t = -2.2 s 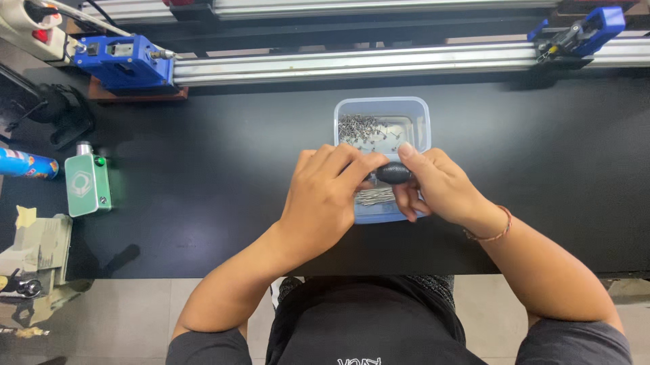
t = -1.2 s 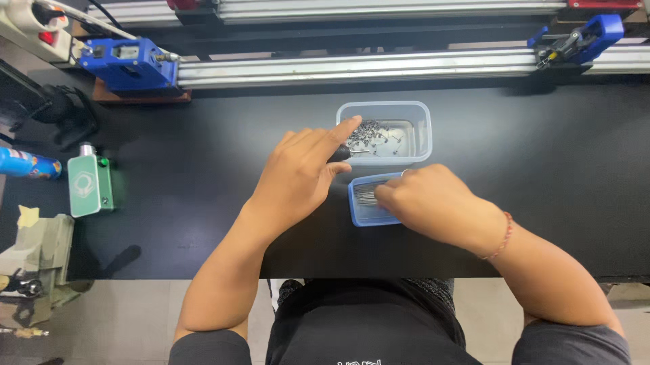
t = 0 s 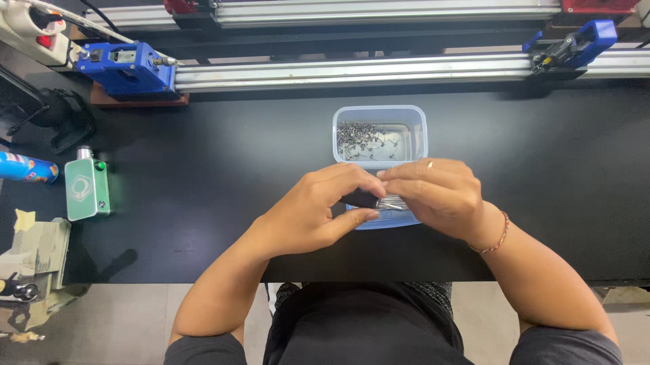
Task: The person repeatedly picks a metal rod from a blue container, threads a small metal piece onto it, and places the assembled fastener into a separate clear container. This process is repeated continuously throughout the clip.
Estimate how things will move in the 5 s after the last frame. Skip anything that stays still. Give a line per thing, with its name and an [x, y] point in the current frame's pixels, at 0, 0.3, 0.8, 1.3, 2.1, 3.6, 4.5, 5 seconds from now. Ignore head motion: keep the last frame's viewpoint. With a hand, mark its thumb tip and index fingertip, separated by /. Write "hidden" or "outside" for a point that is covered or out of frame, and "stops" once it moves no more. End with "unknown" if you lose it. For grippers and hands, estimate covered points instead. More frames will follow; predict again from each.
black-handled coiling tool with metal rod: [360, 199] [358, 177] [352, 169] [355, 176] [361, 178] [330, 142] [354, 202] [357, 196]
black oval winding knob: hidden [441, 169] [394, 166] [378, 172] [390, 178] [415, 179] hidden hidden
thin metal wire: [383, 184] [378, 182] [371, 179] [364, 177] [372, 180] hidden hidden hidden
thin metal wire: hidden hidden hidden hidden hidden hidden [405, 166] [382, 183]
left hand: [374, 213]/[381, 194] [366, 186]/[374, 168] [356, 174]/[361, 154] [359, 181]/[368, 162] [366, 178]/[374, 138] [322, 145]/[336, 128] [374, 228]/[378, 201] [375, 211]/[380, 194]
right hand: [389, 184]/[384, 193] [411, 159]/[419, 140] [398, 174]/[397, 161] [397, 176]/[376, 175] [389, 168]/[393, 189] [397, 174]/[398, 169] [394, 194]/[388, 205] [395, 185]/[389, 198]

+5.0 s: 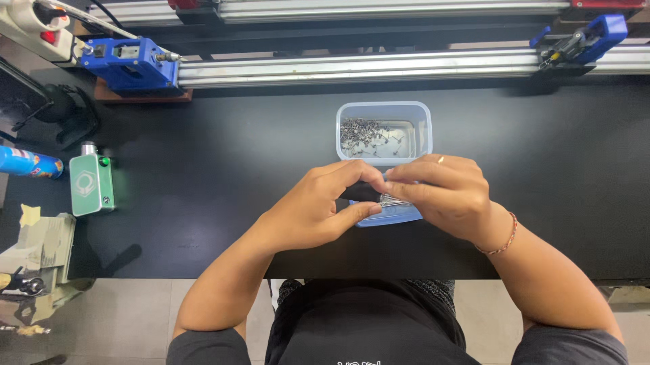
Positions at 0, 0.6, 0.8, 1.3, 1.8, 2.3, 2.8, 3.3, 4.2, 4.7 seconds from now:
black-handled coiling tool with metal rod: [361, 193] [361, 170] [360, 169] [361, 175] [363, 176] [365, 177] [367, 178] [366, 180] [355, 175] [364, 174]
black oval winding knob: hidden [409, 174] [400, 170] [388, 173] [395, 174] [396, 174] [395, 176] [396, 179] [427, 165] hidden
thin metal wire: [386, 180] [378, 178] [375, 178] [369, 176] [380, 197] [378, 189] [377, 184] [377, 183] [375, 175] [379, 171]
left hand: [378, 209]/[384, 191] [361, 174]/[371, 156] [358, 172]/[368, 155] [365, 180]/[374, 159] [366, 178]/[388, 161] [370, 177]/[383, 145] [366, 176]/[377, 140] [366, 172]/[379, 132] [378, 196]/[379, 133] [371, 181]/[383, 144]
right hand: [399, 182]/[392, 196] [410, 187]/[401, 174] [405, 172]/[401, 154] [400, 177]/[387, 161] [407, 143]/[404, 211] [404, 150]/[410, 207] [405, 152]/[406, 208] [405, 157]/[407, 209] [407, 177]/[417, 163] [396, 174]/[383, 169]

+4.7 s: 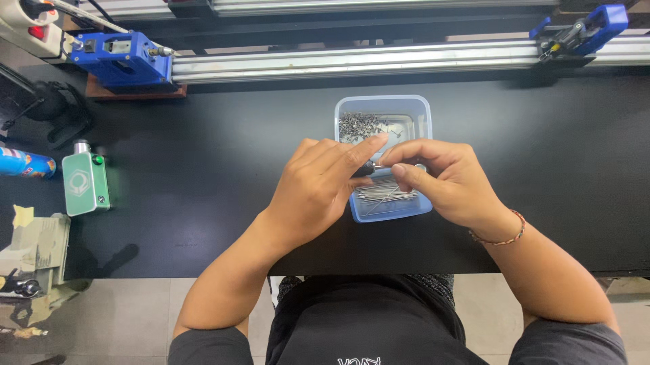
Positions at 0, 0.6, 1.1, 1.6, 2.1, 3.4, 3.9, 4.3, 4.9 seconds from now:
black-handled coiling tool with metal rod: [364, 169] [339, 149] [357, 198] [362, 178] [364, 170] hidden hidden [365, 173] [362, 168]
black oval winding knob: hidden hidden hidden [434, 171] [387, 168] [394, 171] stops
thin metal wire: hidden hidden [385, 184] [377, 178] [370, 173] [376, 191] [375, 184] [376, 176] [377, 170]
left hand: [370, 177]/[382, 138] [347, 159]/[351, 119] [375, 218]/[382, 194] [372, 192]/[382, 173] [364, 169]/[370, 154] [365, 172]/[389, 152] [365, 173]/[387, 154] [368, 171]/[378, 136] [351, 156]/[373, 124]
right hand: [396, 169]/[383, 164] [401, 189]/[402, 196] [394, 185]/[386, 191] [401, 163]/[402, 147] [402, 166]/[398, 154] [404, 142]/[410, 203] [409, 144]/[408, 207] [396, 160]/[400, 184] [390, 184]/[393, 156]

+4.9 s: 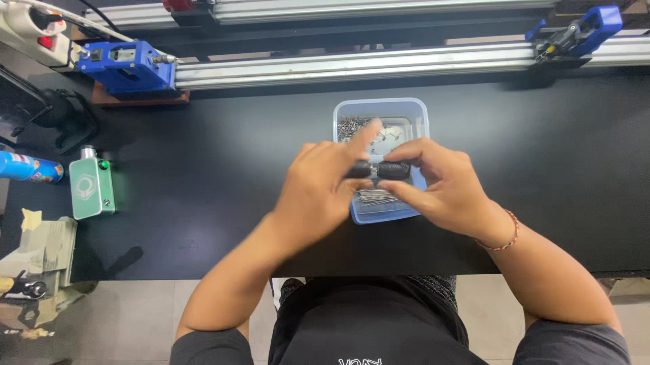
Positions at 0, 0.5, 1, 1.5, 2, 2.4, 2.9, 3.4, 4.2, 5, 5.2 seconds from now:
black-handled coiling tool with metal rod: [359, 169] [322, 137] [354, 199] [359, 188] [357, 167] [354, 164] [360, 175] [360, 173] [361, 172] [369, 178] [365, 172]
black oval winding knob: [393, 170] hidden hidden hidden [410, 174] [397, 161] [386, 172] [389, 168] [389, 169] [394, 173] [390, 169]
thin metal wire: hidden hidden [380, 190] [386, 180] [380, 179] [375, 178] [369, 176] [372, 185] [370, 167] [375, 179] [373, 177]
left hand: [347, 158]/[367, 127] [332, 149]/[330, 103] [371, 209]/[379, 185] [376, 203]/[384, 186] [363, 172]/[369, 153] [360, 169]/[365, 149] [364, 177]/[374, 157] [366, 173]/[381, 155] [367, 175]/[377, 153] [367, 175]/[386, 153] [363, 175]/[377, 160]
right hand: [387, 185]/[390, 158] [394, 193]/[398, 200] [390, 192]/[383, 198] [394, 179]/[391, 187] [411, 183]/[400, 180] [397, 171]/[399, 156] [401, 170]/[382, 177] [402, 145]/[409, 207] [393, 180]/[389, 158] [404, 144]/[407, 207] [395, 167]/[389, 156]

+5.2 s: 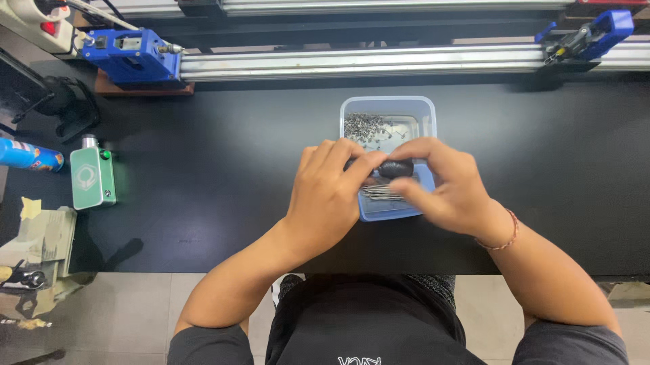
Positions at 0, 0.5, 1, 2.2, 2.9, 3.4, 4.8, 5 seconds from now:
black-handled coiling tool with metal rod: [372, 170] [353, 171] [365, 169] [344, 152] [341, 155] [358, 190] [362, 167] [360, 167]
black oval winding knob: [396, 168] [421, 167] hidden hidden hidden [425, 191] [402, 165] [389, 166]
left hand: [370, 173]/[384, 159] [374, 191]/[372, 118] [379, 183]/[387, 133] [357, 166]/[363, 122] [355, 167]/[361, 138] [371, 197]/[379, 178] [363, 170]/[373, 152] [364, 169]/[372, 150]
right hand: [402, 166]/[395, 156] [403, 176]/[409, 160] [396, 169]/[383, 164] [403, 187]/[407, 191] [384, 194]/[387, 203] [397, 178]/[396, 181] [402, 170]/[403, 157] [401, 178]/[398, 159]

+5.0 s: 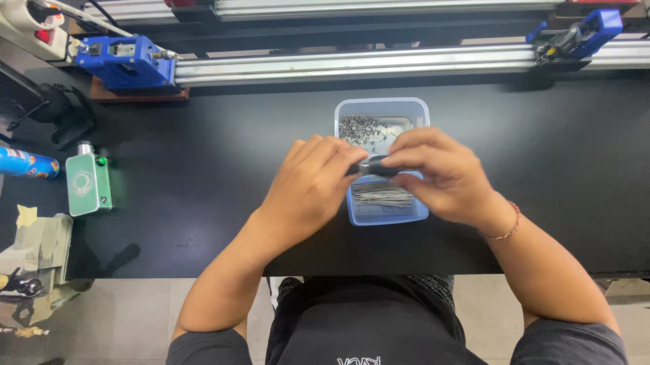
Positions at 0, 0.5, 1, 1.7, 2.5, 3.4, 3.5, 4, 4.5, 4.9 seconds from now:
black-handled coiling tool with metal rod: [354, 168] [353, 171] [363, 175] [365, 173] [368, 172] [332, 143] [333, 142] [355, 197] [364, 184] [357, 167]
black oval winding knob: [383, 166] [386, 169] [388, 173] [393, 174] [387, 171] hidden hidden hidden hidden [400, 162]
left hand: [358, 170]/[366, 150] [362, 181]/[367, 156] [365, 174]/[378, 156] [365, 169]/[379, 131] [366, 174]/[380, 158] [339, 149]/[344, 112] [341, 156]/[346, 118] [375, 219]/[381, 194] [378, 197]/[389, 179] [362, 174]/[370, 152]
right hand: [395, 178]/[392, 159] [394, 185]/[375, 159] [393, 192]/[390, 160] [403, 154]/[404, 200] [405, 153]/[384, 155] [402, 200]/[397, 201] [398, 194]/[400, 198] [392, 185]/[387, 191] [402, 163]/[389, 167] [408, 170]/[398, 148]

